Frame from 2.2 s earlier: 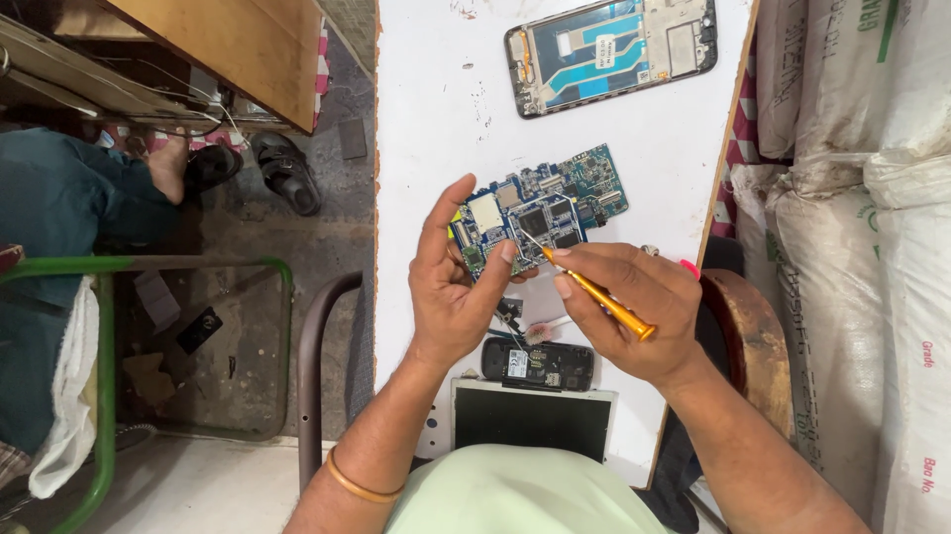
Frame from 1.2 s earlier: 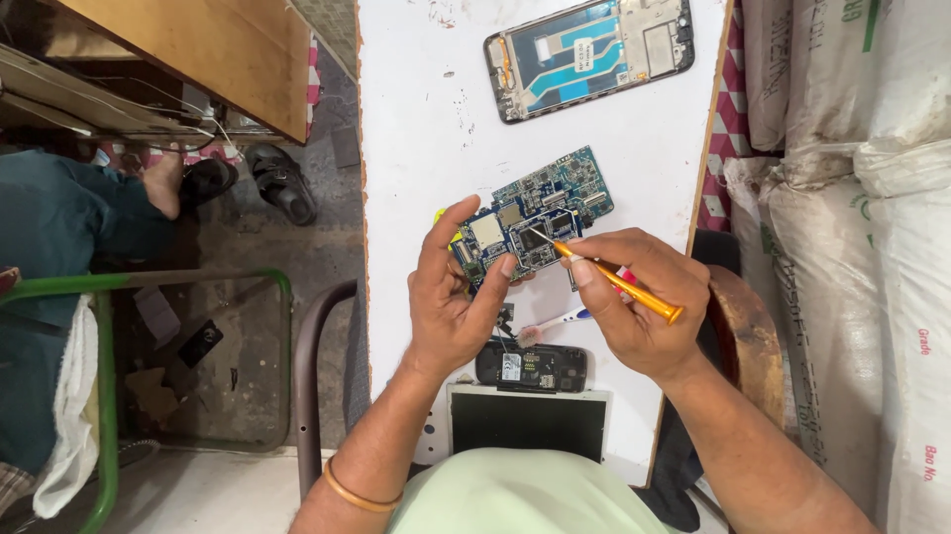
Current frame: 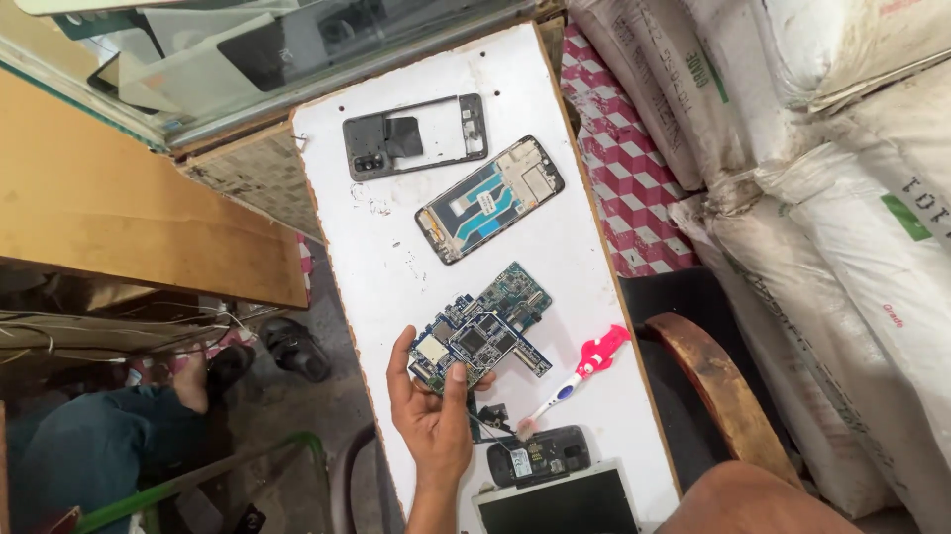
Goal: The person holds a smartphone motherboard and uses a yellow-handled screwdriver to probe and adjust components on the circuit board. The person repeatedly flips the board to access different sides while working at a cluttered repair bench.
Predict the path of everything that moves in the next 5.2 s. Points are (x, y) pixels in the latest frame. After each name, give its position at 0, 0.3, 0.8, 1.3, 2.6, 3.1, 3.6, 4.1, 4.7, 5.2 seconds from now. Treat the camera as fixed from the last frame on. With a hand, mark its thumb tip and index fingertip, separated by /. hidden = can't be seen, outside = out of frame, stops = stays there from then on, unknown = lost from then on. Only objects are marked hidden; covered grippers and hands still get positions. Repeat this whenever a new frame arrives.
blue motherboard: (470, 344) (470, 344) (464, 343) (463, 348) (464, 360) (459, 358) (461, 357) (470, 360) (478, 361) (480, 358)
yellow-handled screwdriver: hidden hidden hidden hidden (542, 384) (541, 399) (537, 401) (544, 386) (556, 369) (535, 397)
left hand: (457, 367)/(413, 328) (457, 367)/(412, 328) (451, 367)/(398, 326) (452, 368)/(402, 327) (463, 370)/(423, 338) (450, 366)/(419, 336) (454, 366)/(421, 336) (467, 372)/(431, 335) (474, 373)/(441, 339) (472, 374)/(439, 336)
right hand: (545, 385)/(530, 369) (540, 395)/(530, 367) (543, 418)/(542, 368) (499, 503)/(468, 424) (522, 383)/(509, 365) (520, 394)/(506, 380) (519, 398)/(503, 384) (524, 386)/(513, 371) (536, 365)/(522, 355) (515, 394)/(502, 378)

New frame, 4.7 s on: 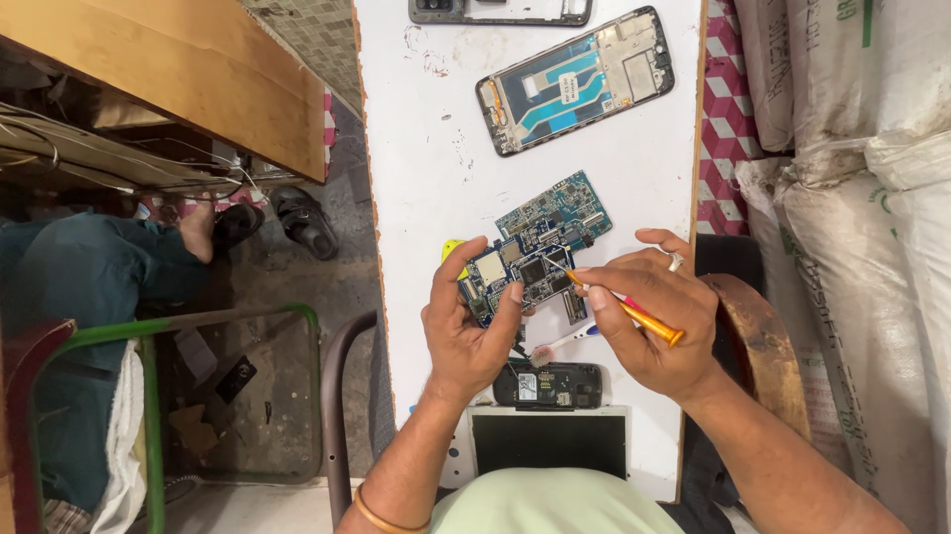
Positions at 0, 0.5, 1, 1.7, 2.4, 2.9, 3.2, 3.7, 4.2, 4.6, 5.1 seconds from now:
blue motherboard: (520, 274) (523, 271) (496, 256) (498, 264) (517, 250) (532, 235) (545, 222) (549, 222) (551, 220) (517, 256) (535, 263)
yellow-handled screwdriver: (618, 303) (583, 328) (583, 343) (602, 292) (621, 294) (635, 286) (644, 283) (648, 284) (651, 279) (626, 270) (622, 245)
left hand: (512, 286)/(481, 240) (510, 287)/(480, 236) (483, 276)/(447, 224) (479, 274)/(452, 226) (458, 275)/(434, 213) (464, 277)/(452, 219) (492, 282)/(477, 234) (488, 282)/(480, 234) (491, 283)/(483, 233) (473, 272)/(474, 238) (506, 290)/(491, 245)
right hand: (593, 293)/(580, 278) (559, 320)/(550, 300) (559, 331)/(548, 316) (575, 291)/(570, 266) (585, 283)/(594, 265) (599, 274)/(610, 257) (610, 269)/(628, 251) (609, 269)/(627, 251) (612, 268)/(629, 246) (592, 271)/(599, 248) (587, 223)/(602, 220)

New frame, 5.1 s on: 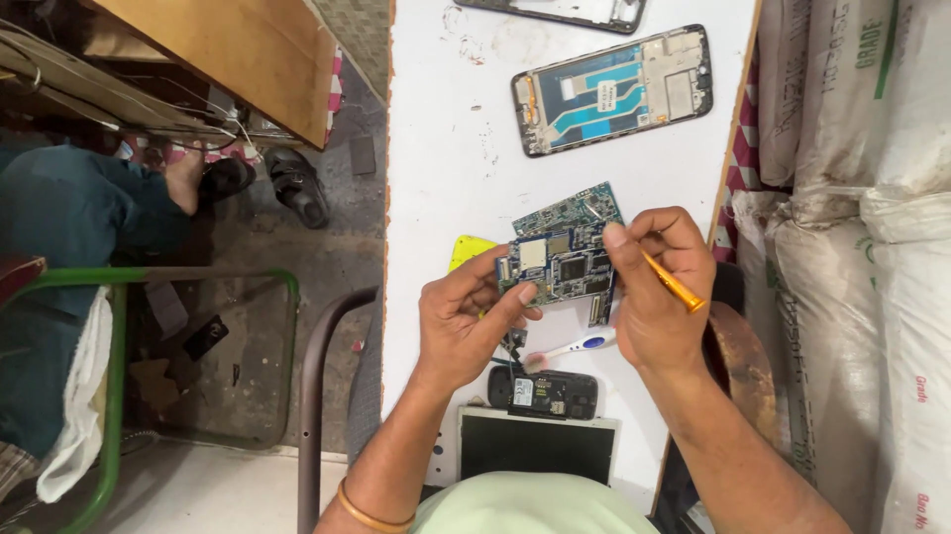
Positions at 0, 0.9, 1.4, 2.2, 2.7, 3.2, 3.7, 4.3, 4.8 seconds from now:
blue motherboard: (559, 267) (544, 263) (538, 250) (547, 241) (544, 250) stops
yellow-handled screwdriver: (649, 261) (641, 272) (631, 282) (621, 298) (624, 302) stops
left hand: (524, 290)/(514, 242) (504, 264)/(493, 226) (492, 256)/(481, 223) (502, 263)/(483, 227) (470, 260)/(478, 222) (478, 258)/(490, 240) (479, 261)/(488, 245) (479, 263)/(487, 252) (472, 258)/(485, 247)
right hand: (618, 234)/(632, 233) (619, 267)/(621, 241) (585, 315)/(633, 255) (578, 309)/(613, 275) (580, 307)/(614, 275) (586, 308)/(618, 274) (590, 305)/(624, 272) (591, 304)/(617, 277) (582, 311)/(615, 279)

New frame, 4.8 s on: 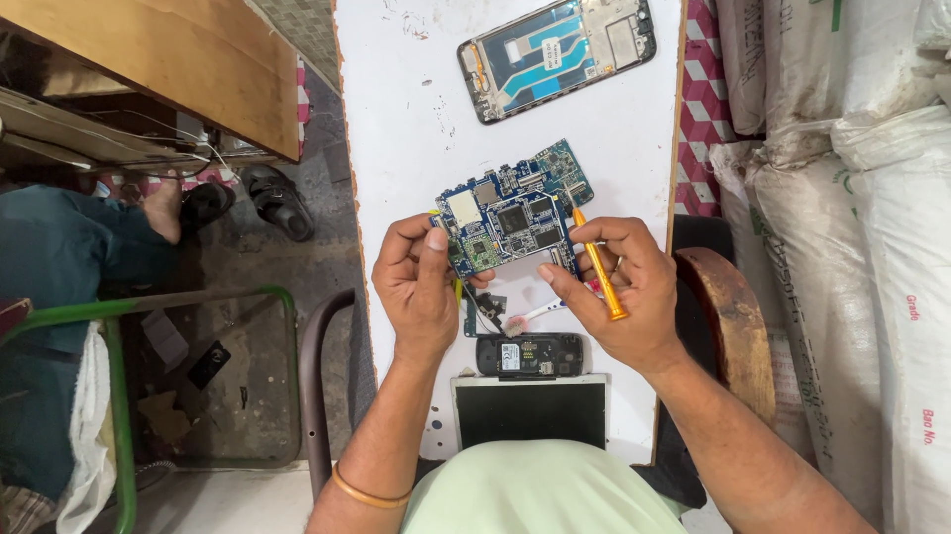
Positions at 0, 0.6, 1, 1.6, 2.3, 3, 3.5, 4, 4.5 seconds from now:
yellow-handled screwdriver: (596, 260) (600, 266) (602, 265) (604, 262) (604, 260) (602, 264) (608, 260) (611, 263) (629, 299)
left hand: (434, 235)/(447, 223) (433, 235)/(444, 222) (431, 235)/(443, 225) (437, 238)/(446, 227) (479, 249)/(433, 196) (486, 253)/(428, 180) (502, 262)/(431, 179) (506, 262)/(436, 181) (506, 266)/(443, 182)
right hand: (550, 274)/(577, 237) (562, 263)/(581, 245) (555, 269)/(584, 244) (564, 261)/(579, 242) (563, 261)/(580, 240) (562, 264)/(583, 242) (565, 262)/(587, 236) (567, 261)/(592, 239) (611, 286)/(594, 254)

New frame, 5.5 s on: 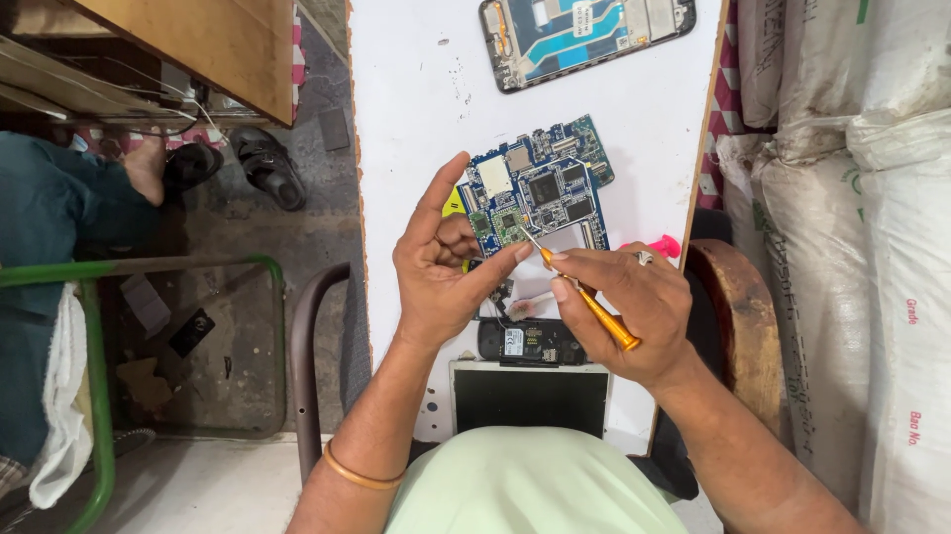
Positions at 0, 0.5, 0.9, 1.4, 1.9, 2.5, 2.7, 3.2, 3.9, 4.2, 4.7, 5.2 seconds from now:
blue motherboard: (530, 190) (537, 196) (543, 200) (537, 195) (527, 177) (526, 176) (528, 177) (537, 187) (536, 185) (529, 182) (507, 167) (498, 163)
yellow-handled screwdriver: (584, 294) (594, 292) (573, 294) (581, 306) (579, 298) (585, 294) (582, 290) (574, 283) (582, 285) (601, 304) (576, 296) (562, 310)
left hand: (523, 249)/(465, 154) (525, 253)/(472, 159) (528, 254)/(478, 161) (523, 252)/(471, 156) (491, 226)/(456, 154) (489, 224)/(451, 154) (490, 225)/(455, 155) (497, 231)/(466, 159) (496, 230)/(462, 158) (490, 225)/(457, 155) (465, 208)/(421, 133) (444, 198)/(421, 131)
right hand: (561, 280)/(562, 265) (572, 277)/(579, 260) (550, 282)/(549, 262) (555, 286)/(553, 273) (554, 281)/(552, 268) (562, 276)/(562, 263) (560, 274)/(561, 261) (548, 272)/(550, 251) (554, 272)/(560, 251) (571, 278)/(568, 270) (548, 287)/(553, 264) (531, 306)/(535, 279)

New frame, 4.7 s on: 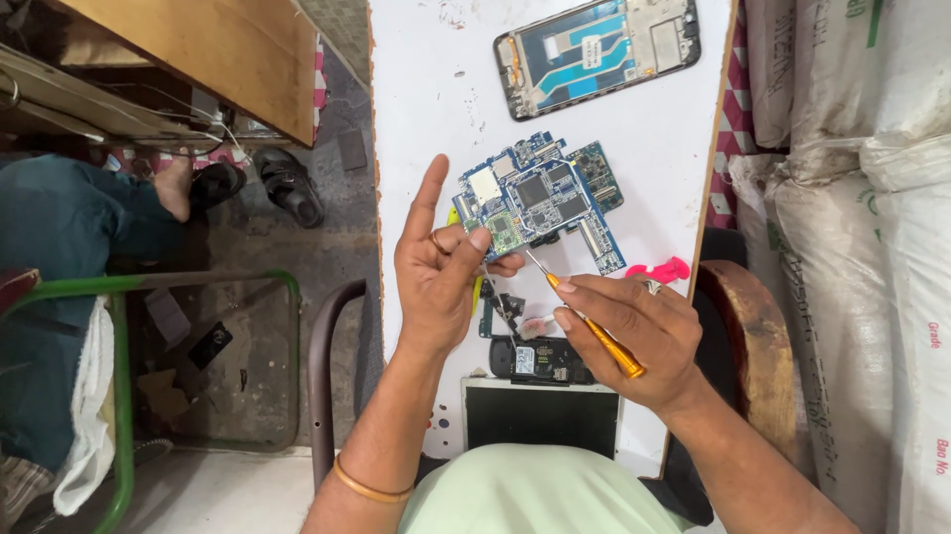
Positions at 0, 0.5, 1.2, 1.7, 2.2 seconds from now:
blue motherboard: (523, 194) (514, 191) (502, 190) (512, 194) (517, 196)
yellow-handled screwdriver: (588, 319) (576, 333) (577, 336) (574, 330) (572, 324)
left hand: (482, 233)/(442, 162) (462, 224)/(442, 160) (447, 224)/(440, 163) (479, 238)/(451, 165) (491, 248)/(459, 171)
right hand: (561, 310)/(567, 288) (545, 328)/(549, 303) (549, 329)/(551, 305) (547, 327)/(551, 302) (550, 318)/(551, 294)

